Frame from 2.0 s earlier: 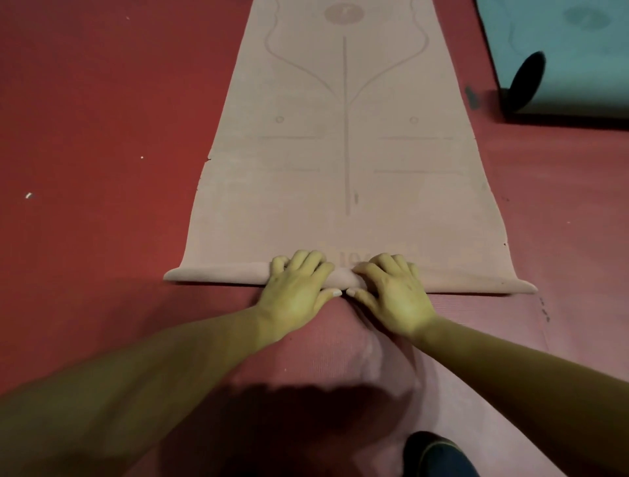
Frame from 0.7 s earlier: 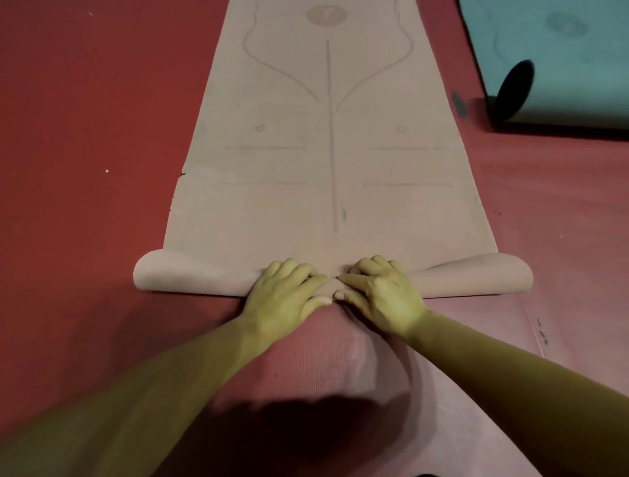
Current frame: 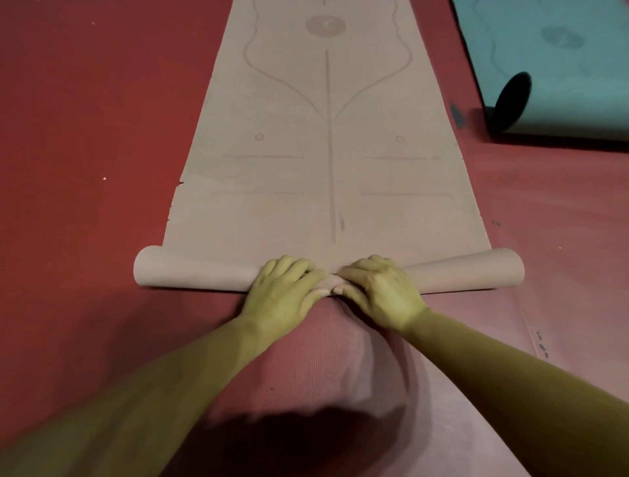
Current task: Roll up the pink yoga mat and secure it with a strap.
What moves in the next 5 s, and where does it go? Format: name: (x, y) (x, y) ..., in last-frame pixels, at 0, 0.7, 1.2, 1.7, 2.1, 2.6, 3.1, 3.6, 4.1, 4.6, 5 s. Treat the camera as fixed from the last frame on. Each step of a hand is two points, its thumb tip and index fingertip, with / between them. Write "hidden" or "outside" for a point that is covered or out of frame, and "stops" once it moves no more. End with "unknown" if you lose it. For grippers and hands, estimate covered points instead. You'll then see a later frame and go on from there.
pink yoga mat: (329, 165) (331, 158) (331, 155) (330, 148) (330, 147) (328, 143) (328, 138) (328, 136) (328, 138) (336, 119) (336, 103)
left hand: (325, 287)/(320, 274) (325, 275)/(323, 263) (325, 268)/(321, 259) (323, 258)/(319, 249) (328, 259)/(324, 248) (327, 257)/(321, 242) (321, 243)/(318, 235) (322, 235)/(319, 225) (326, 232)/(321, 220) (323, 218)/(318, 209) (326, 215)/(326, 207)
right hand: (336, 284)/(338, 275) (340, 271)/(341, 264) (344, 271)/(345, 258) (342, 265)/(345, 250) (344, 246)/(340, 246) (339, 256)/(343, 242) (341, 249)/(347, 233) (344, 237)/(347, 223) (344, 228)/(348, 215) (344, 218)/(345, 208) (343, 212)/(342, 206)

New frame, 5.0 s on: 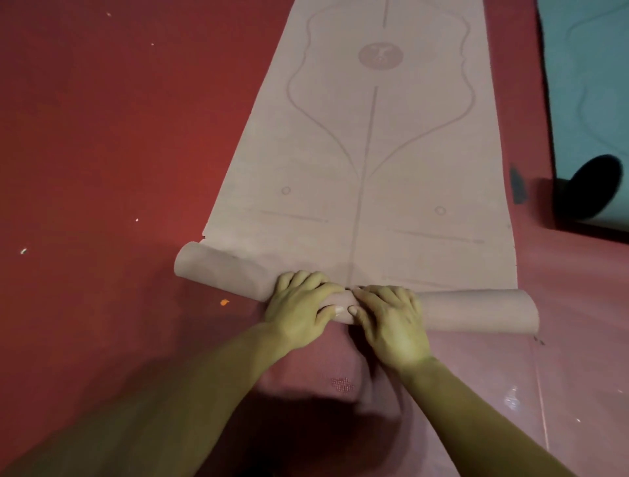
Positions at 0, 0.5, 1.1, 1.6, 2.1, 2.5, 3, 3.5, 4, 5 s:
pink yoga mat: (366, 182) (365, 173) (364, 163) (365, 155) (363, 150) (363, 143) (362, 132) (356, 120) (357, 114) (362, 100)
left hand: (336, 308)/(340, 290) (339, 299)/(340, 280) (343, 283)/(340, 270) (344, 272)/(340, 259) (345, 268)/(343, 254) (346, 252)/(344, 244) (344, 244)/(345, 232) (345, 232)/(346, 220) (348, 223)/(350, 214) (356, 199)/(355, 189)
right hand: (355, 306)/(357, 292) (355, 305)/(361, 284) (355, 296)/(361, 274) (357, 280)/(365, 260) (360, 268)/(366, 255) (359, 269)/(369, 247) (356, 255)/(369, 232) (358, 234)/(372, 219) (363, 230)/(371, 215) (364, 195)/(373, 186)

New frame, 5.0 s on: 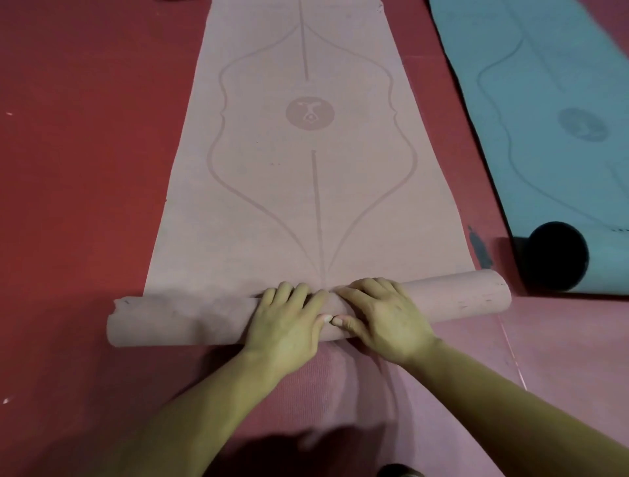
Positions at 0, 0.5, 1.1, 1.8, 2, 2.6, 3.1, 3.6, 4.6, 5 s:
pink yoga mat: (308, 192) (310, 184) (311, 173) (310, 157) (311, 148) (317, 124) (316, 110) (315, 100) (311, 86) (310, 78)
left hand: (324, 315)/(319, 295) (321, 306)/(317, 284) (317, 296)/(312, 270) (313, 262)/(308, 241) (314, 247)/(308, 230) (315, 226)/(310, 216) (308, 206)/(315, 195) (310, 197)/(308, 186) (315, 169)/(311, 161) (315, 157)/(310, 146)
right hand: (334, 315)/(339, 288) (335, 304)/(340, 278) (333, 290)/(339, 264) (334, 260)/(341, 235) (333, 265)/(337, 232) (329, 234)/(338, 212) (325, 217)/(335, 193) (325, 202)/(334, 181) (327, 173)/(334, 157) (328, 167)/(336, 151)

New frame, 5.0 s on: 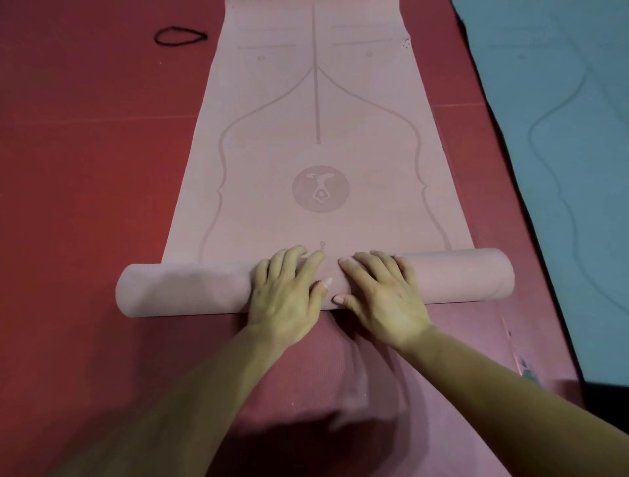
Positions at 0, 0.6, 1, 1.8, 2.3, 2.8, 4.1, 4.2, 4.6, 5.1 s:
pink yoga mat: (316, 177) (312, 165) (307, 157) (300, 134) (299, 121) (300, 116) (296, 102) (296, 101) (297, 95) (300, 88)
left hand: (322, 280)/(316, 257) (320, 269)/(315, 246) (316, 251)/(316, 239) (316, 214)/(314, 206) (321, 200)/(320, 190) (316, 201)/(314, 192) (312, 175)/(313, 169) (313, 169)/(313, 164) (306, 170)/(305, 160) (307, 161)/(305, 151)
right hand: (338, 292)/(349, 261) (332, 275)/(346, 244) (333, 275)/(348, 237) (327, 229)/(338, 203) (327, 220)/(340, 193) (327, 205)/(339, 182) (319, 182)/(333, 158) (320, 181)/(332, 160) (321, 167)/(334, 152) (322, 152)/(336, 144)

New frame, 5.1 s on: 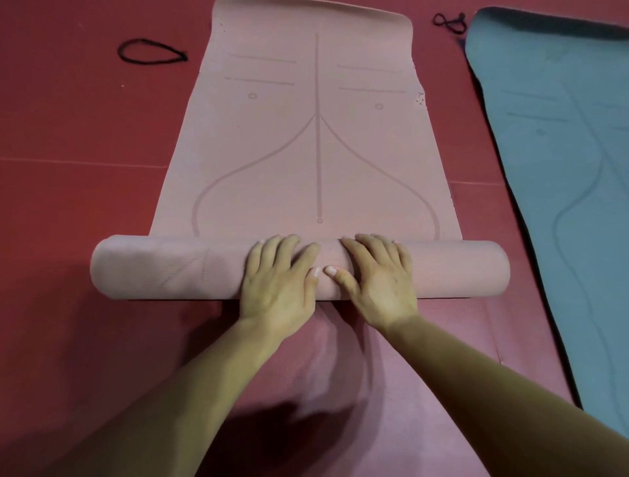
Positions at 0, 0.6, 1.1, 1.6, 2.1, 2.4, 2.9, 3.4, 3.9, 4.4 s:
pink yoga mat: (307, 173) (311, 158) (316, 145) (325, 130) (323, 116) (321, 114) (318, 108) (314, 100) (311, 94) (302, 74)
left hand: (310, 270)/(307, 250) (311, 258)/(311, 237) (314, 220)/(311, 208) (315, 211)/(312, 195) (313, 185)/(313, 183) (306, 193)/(303, 178) (309, 180)/(305, 166) (311, 147)/(306, 148) (312, 135)/(307, 139) (304, 124)/(302, 129)
right hand: (332, 263)/(346, 241) (327, 255)/(343, 229) (330, 238)/(344, 211) (331, 223)/(347, 199) (325, 207)/(343, 183) (323, 189)/(339, 177) (324, 183)/(339, 166) (321, 173)/(338, 153) (318, 161)/(335, 140) (315, 131)/(333, 124)

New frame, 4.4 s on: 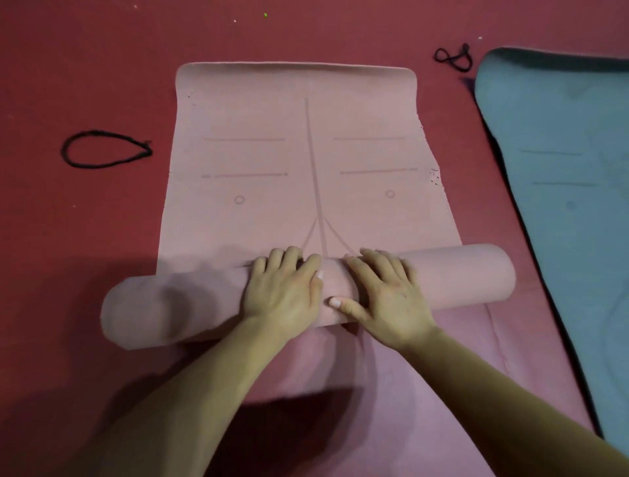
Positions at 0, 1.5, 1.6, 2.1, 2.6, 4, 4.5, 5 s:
pink yoga mat: (305, 208) (304, 179) (306, 178) (304, 164) (305, 155) (315, 125) (306, 120) (303, 114)
left hand: (315, 280)/(310, 271) (299, 225)/(297, 219) (300, 223)/(295, 215) (298, 204)/(291, 198) (293, 191)/(292, 184) (296, 154)/(286, 146) (296, 139)/(285, 131) (293, 120)/(286, 115)
right hand: (332, 298)/(348, 261) (316, 245)/(330, 217) (317, 241)/(331, 213) (311, 224)/(328, 198) (307, 219)/(326, 184) (309, 162)/(319, 139) (313, 136)/(323, 126) (310, 133)/(319, 120)

